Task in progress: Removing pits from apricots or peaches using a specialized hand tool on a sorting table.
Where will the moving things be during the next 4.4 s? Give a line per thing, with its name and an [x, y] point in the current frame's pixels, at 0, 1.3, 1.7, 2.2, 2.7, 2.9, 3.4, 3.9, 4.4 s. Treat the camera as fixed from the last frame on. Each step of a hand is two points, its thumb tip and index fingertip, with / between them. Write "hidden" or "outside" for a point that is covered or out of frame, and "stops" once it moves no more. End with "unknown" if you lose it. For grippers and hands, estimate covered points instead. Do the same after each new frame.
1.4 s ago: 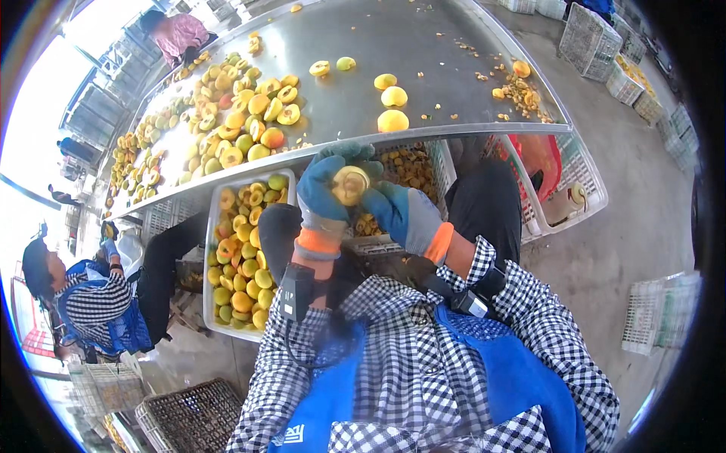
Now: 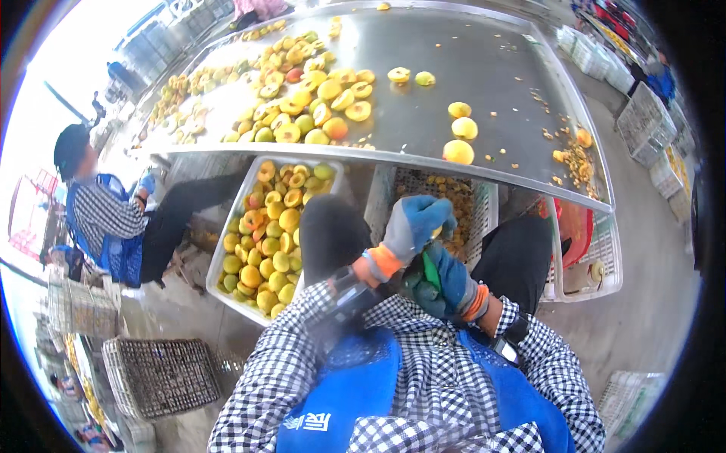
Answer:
green-handled pitting tool: [430, 267] [425, 237] [453, 235] [450, 196] [440, 205] [433, 214] [454, 231] [427, 258] [426, 270]
orange-yellow peach half: [458, 153] [458, 153] [460, 149] [446, 182] [439, 196] [439, 205] [452, 200] [449, 233] [437, 251]
left hand: [447, 208]/[448, 226] [338, 130]/[337, 123] [464, 147]/[460, 140] [433, 155]/[445, 155] [441, 188]/[441, 170] [442, 202]/[445, 188] [442, 180]/[451, 176] [450, 220]/[451, 199] [445, 253]/[456, 236]
right hand: [425, 271]/[415, 253] [416, 252]/[417, 244] [449, 248]/[450, 243] [452, 199]/[451, 201] [438, 210]/[441, 210] [436, 216]/[438, 220] [452, 210]/[439, 232] [429, 252]/[411, 237] [415, 276]/[407, 253]

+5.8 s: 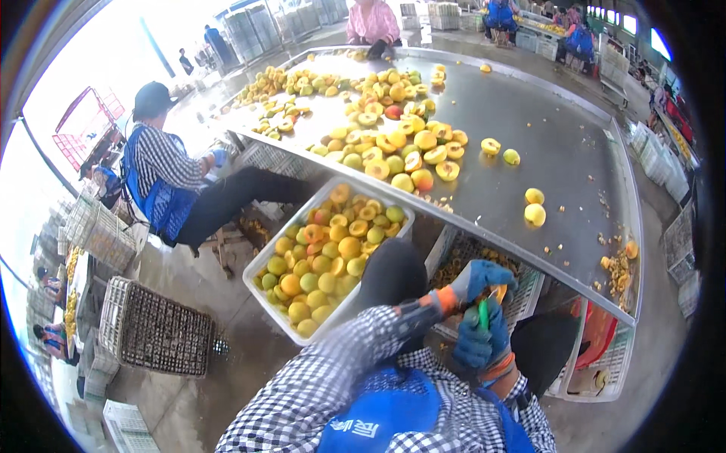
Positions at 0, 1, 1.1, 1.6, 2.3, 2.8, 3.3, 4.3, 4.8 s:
green-handled pitting tool: [484, 311] [477, 329] [472, 325] [472, 309] [499, 251] [473, 295] [472, 295] [464, 314] [462, 338]
yellow peach half: [377, 169] [377, 169] [377, 169] [387, 178] [463, 282] [466, 283] [475, 291] [483, 278] [478, 310]
left hand: [501, 287]/[511, 283] [321, 267]/[312, 256] [320, 252]/[313, 249] [398, 178]/[390, 167] [466, 255]/[470, 259] [470, 257]/[481, 258] [486, 293]/[490, 277] [486, 268]/[500, 257] [491, 296]/[492, 298]
right hand: [495, 297]/[476, 316] [469, 308]/[465, 317] [469, 309]/[465, 319] [468, 310]/[466, 320] [481, 275]/[489, 264] [458, 307]/[474, 299] [465, 304]/[469, 300] [472, 288]/[449, 306] [462, 325]/[443, 331]

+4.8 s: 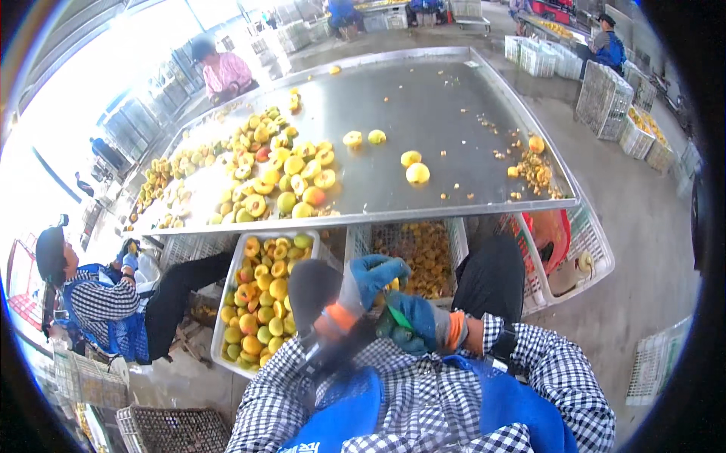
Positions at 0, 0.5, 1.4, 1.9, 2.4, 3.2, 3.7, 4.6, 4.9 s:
green-handled pitting tool: [397, 315] [397, 309] [391, 339] [401, 291] [440, 286] [402, 288] [377, 250] [390, 261] [392, 269]
yellow peach half: [391, 285] [398, 275] [390, 306] [400, 264] [262, 263] hidden hidden hidden hidden
green-yellow peach half: [286, 202] [286, 202] [286, 202] [286, 202] [286, 202] [288, 207] [324, 214] hidden hidden
left hand: [398, 267]/[403, 268] [402, 256]/[407, 256] [397, 286]/[406, 295] [401, 236]/[414, 255] [269, 256]/[263, 251] [283, 203]/[276, 196] [313, 199]/[327, 193] [385, 250]/[389, 251] [394, 255]/[398, 255]
right hand: [387, 304]/[378, 318] [396, 290]/[380, 315] [386, 329]/[376, 346] [408, 273]/[405, 306] [423, 266]/[425, 274] [396, 297]/[399, 295] [386, 267]/[385, 254] [386, 283]/[386, 263] [396, 278]/[394, 265]

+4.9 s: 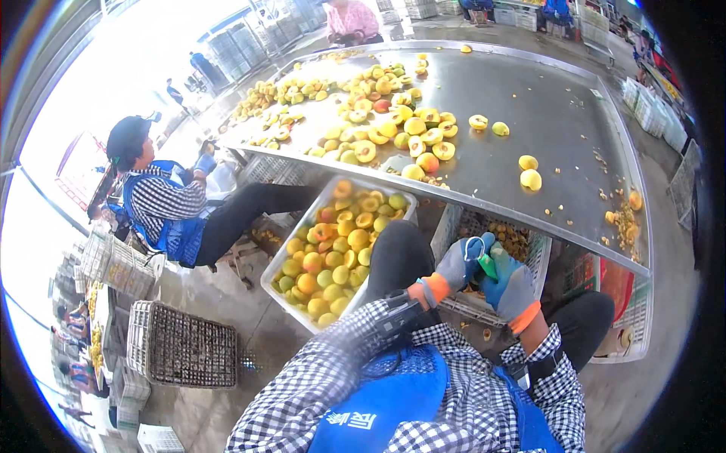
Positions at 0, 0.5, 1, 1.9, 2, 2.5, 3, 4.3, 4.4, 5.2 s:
green-handled pitting tool: [484, 262] [501, 245] [486, 269] [479, 280] [481, 279] [469, 292] [463, 297] [487, 306] [491, 295] [511, 284]
green-yellow peach half: hidden [489, 240] [476, 255] [486, 264] [487, 264] [481, 275] [481, 286] [492, 287] [498, 277] hidden
left hand: [488, 249]/[489, 251] [480, 231]/[488, 213] [477, 243]/[483, 235] [484, 257]/[486, 249] [486, 257]/[490, 250] [482, 252]/[486, 254] [488, 258]/[491, 263] [514, 273]/[513, 274] [518, 262]/[517, 263] [315, 282]/[315, 267]
right hand: [485, 272]/[488, 259] [487, 258]/[494, 247] [481, 285]/[491, 271] [472, 289]/[473, 283] [470, 290]/[470, 286] [449, 312]/[450, 299] [448, 312]/[447, 305] [473, 329]/[470, 328] [479, 319]/[477, 322] [498, 295]/[502, 295]

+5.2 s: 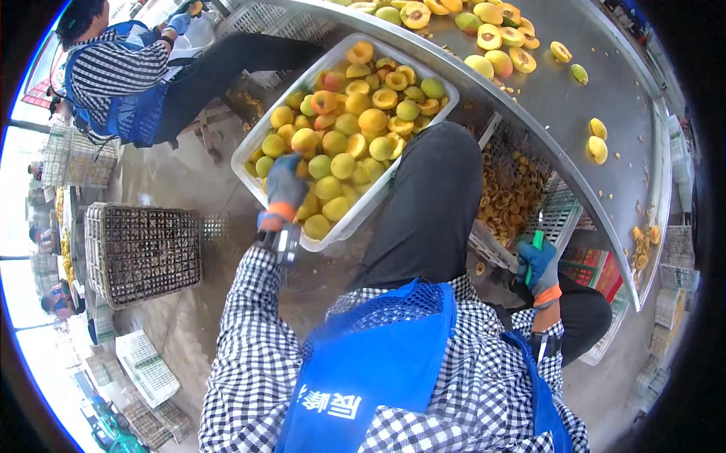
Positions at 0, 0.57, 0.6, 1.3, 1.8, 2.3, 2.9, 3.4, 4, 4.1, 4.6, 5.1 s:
green-handled pitting tool: [538, 240] [517, 237] [517, 236] [509, 230] [593, 213] [571, 211] [540, 213] [582, 220] [588, 229] [626, 182] [550, 197] [535, 190]
pale yellow peach half: [597, 149] [597, 149] [597, 149] [597, 149] [590, 157] [572, 193] [543, 208] [553, 234] [521, 209] [518, 208] [523, 167] [540, 179]
left hand: [309, 170]/[310, 150] [312, 155]/[292, 137] [312, 154]/[292, 137] [564, 122]/[573, 104] [597, 147]/[594, 149] [582, 166]/[581, 176] [561, 172]/[559, 178] [569, 217]/[568, 212] [516, 215]/[530, 200] [515, 216]/[528, 200] [527, 147]/[533, 151] [547, 141]/[547, 162]
right hand: [522, 245]/[525, 247] [501, 247]/[502, 245] [500, 245]/[501, 244] [497, 250]/[499, 237] [593, 226]/[584, 223] [571, 224]/[570, 218] [537, 218]/[530, 219] [565, 233]/[567, 213] [585, 238]/[583, 224] [624, 197]/[620, 191] [551, 209]/[547, 195] [532, 202]/[537, 200]

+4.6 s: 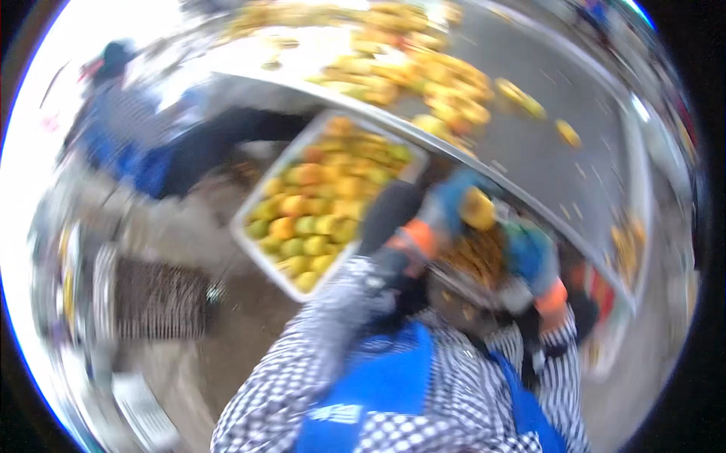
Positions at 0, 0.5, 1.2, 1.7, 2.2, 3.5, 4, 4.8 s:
green-handled pitting tool: [509, 230] [488, 226] [474, 255] [478, 279] [481, 295] [502, 279] [471, 270] [471, 263]
pale yellow peach half: [476, 208] [486, 214] [478, 244] [488, 246] [497, 262] [353, 156] hidden hidden
left hand: [478, 190]/[488, 192] [487, 179]/[496, 198] [489, 208]/[489, 221] [503, 218]/[499, 235] [512, 241]/[504, 251] [359, 165]/[360, 150] [370, 147]/[366, 144] [351, 131]/[345, 126]
right hand: [511, 240]/[507, 229] [484, 237]/[493, 235] [477, 254]/[472, 261] [468, 294]/[466, 272] [471, 289]/[466, 281] [493, 273]/[491, 280] [467, 281]/[467, 283] [467, 284]/[464, 275]

